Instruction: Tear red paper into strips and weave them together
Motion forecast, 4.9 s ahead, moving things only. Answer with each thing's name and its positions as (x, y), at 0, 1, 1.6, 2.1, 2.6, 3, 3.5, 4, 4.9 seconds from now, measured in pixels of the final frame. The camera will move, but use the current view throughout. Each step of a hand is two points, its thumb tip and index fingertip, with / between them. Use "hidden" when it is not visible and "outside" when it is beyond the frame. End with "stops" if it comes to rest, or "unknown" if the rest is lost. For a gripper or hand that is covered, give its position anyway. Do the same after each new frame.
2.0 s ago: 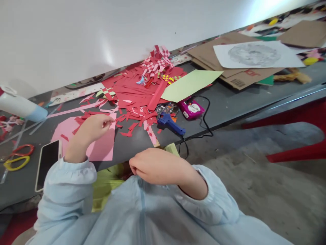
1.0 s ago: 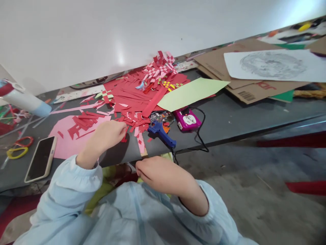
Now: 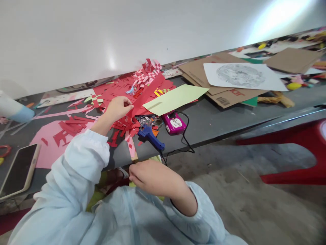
large red paper sheet: (115, 92) (115, 92) (117, 100) (117, 97) (120, 101) (116, 95) (107, 72) (34, 81) (59, 165)
folded red paper strip: (148, 92) (154, 114) stops
left hand: (132, 107)/(131, 108) (107, 109)/(107, 110) (106, 102)/(106, 103) (112, 95)/(109, 93) (103, 77)/(103, 79) (93, 61)/(85, 58) (51, 37)/(39, 28) outside (73, 194)/(67, 198)
right hand: (132, 176)/(136, 179) (132, 188)/(136, 189) (127, 164)/(126, 170) (129, 159)/(130, 166) (128, 160)/(130, 167) (130, 160)/(129, 167) (127, 163)/(126, 170) (116, 181)/(118, 186) (92, 174)/(92, 165)

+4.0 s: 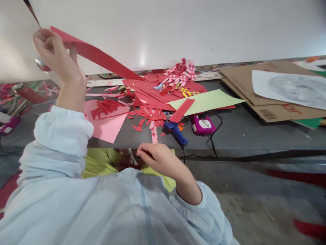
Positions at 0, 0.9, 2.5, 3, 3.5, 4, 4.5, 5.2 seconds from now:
large red paper sheet: (97, 56) (77, 131) (75, 123) (52, 122) (80, 116) (99, 120) (91, 121) (82, 128)
left hand: (58, 40)/(50, 39) (106, 151)/(101, 153) (78, 136)/(81, 127) (64, 149)/(69, 142) unknown
right hand: (140, 152)/(139, 158) (119, 143)/(119, 137) (127, 125)/(124, 121) (122, 124)/(120, 125) (130, 107)/(132, 103) (137, 123)/(138, 116) (122, 139)/(123, 128) (123, 146)/(118, 143)

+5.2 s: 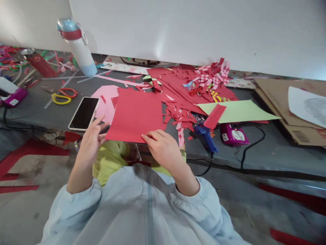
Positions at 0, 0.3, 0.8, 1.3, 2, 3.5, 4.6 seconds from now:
large red paper sheet: (137, 116) (137, 118) (136, 107) (145, 110) (145, 110) (144, 110) (143, 109)
left hand: (101, 124)/(103, 116) (116, 123)/(112, 115) (119, 122)/(118, 116) (135, 126)/(146, 124) (138, 113)/(148, 106) (147, 157)/(145, 139) (145, 155)/(140, 137)
right hand: (148, 140)/(142, 137) (150, 143)/(144, 139) (153, 137)/(147, 134) (157, 137)/(150, 133) (155, 136)/(150, 132) (153, 132)/(153, 136) (147, 134)/(149, 136)

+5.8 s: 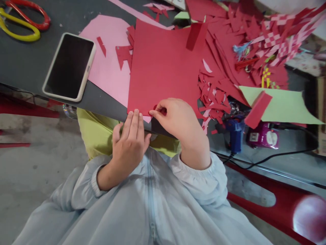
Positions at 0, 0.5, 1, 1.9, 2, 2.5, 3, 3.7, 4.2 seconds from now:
left hand: (147, 133)/(142, 114) (145, 133)/(142, 113) (145, 137)/(144, 114) (144, 136)/(144, 113) (144, 136)/(144, 113) (140, 135)/(135, 112) (140, 136)/(140, 112) (134, 133)/(140, 112) (134, 132)/(140, 116)
right hand: (151, 111)/(155, 116) (152, 111)/(155, 116) (142, 110)/(144, 115) (141, 110)/(145, 114) (141, 110)/(145, 114) (140, 111)/(145, 113) (141, 111)/(145, 114) (141, 111)/(145, 116) (146, 111)/(149, 117)

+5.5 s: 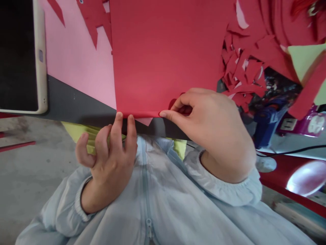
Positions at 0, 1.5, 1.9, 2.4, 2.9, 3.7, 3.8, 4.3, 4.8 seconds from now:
large red paper sheet: (168, 44) (171, 37) (170, 33) (168, 39) (164, 44) (171, 38) (176, 34) (173, 35) (175, 32)
left hand: (129, 142)/(139, 118) (143, 143)/(138, 119) (141, 141)/(131, 119) (135, 138)/(126, 119) (126, 132)/(119, 119) (146, 146)/(148, 129) (149, 143)/(149, 124) (150, 139)/(144, 117) (150, 136)/(144, 112)
right hand: (162, 109)/(171, 118) (162, 110)/(168, 116) (162, 110)/(168, 116) (157, 110)/(164, 115) (154, 110)/(161, 113) (159, 106)/(165, 110) (159, 107)/(165, 110) (160, 105)/(166, 110) (161, 105)/(167, 111)

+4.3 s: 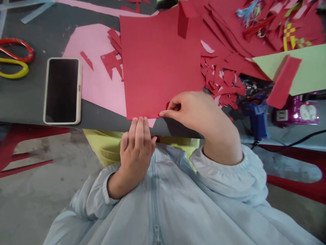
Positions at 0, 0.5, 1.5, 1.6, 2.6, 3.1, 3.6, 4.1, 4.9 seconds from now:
large red paper sheet: (162, 65) (163, 63) (162, 61) (162, 62) (163, 64) (163, 64) (164, 64) (165, 62) (171, 59)
left hand: (157, 138)/(149, 120) (156, 136)/(149, 116) (155, 138)/(152, 118) (153, 139)/(150, 119) (152, 141)/(148, 120) (156, 143)/(156, 120) (165, 141)/(163, 118) (170, 144)/(177, 121) (185, 141)/(190, 120)
right hand: (162, 111)/(168, 115) (162, 111)/(169, 116) (179, 115)/(179, 118) (179, 118)/(177, 120) (182, 116)/(186, 123) (181, 114)/(186, 121) (181, 114)/(186, 119) (182, 115)/(185, 120) (197, 116)/(199, 119)

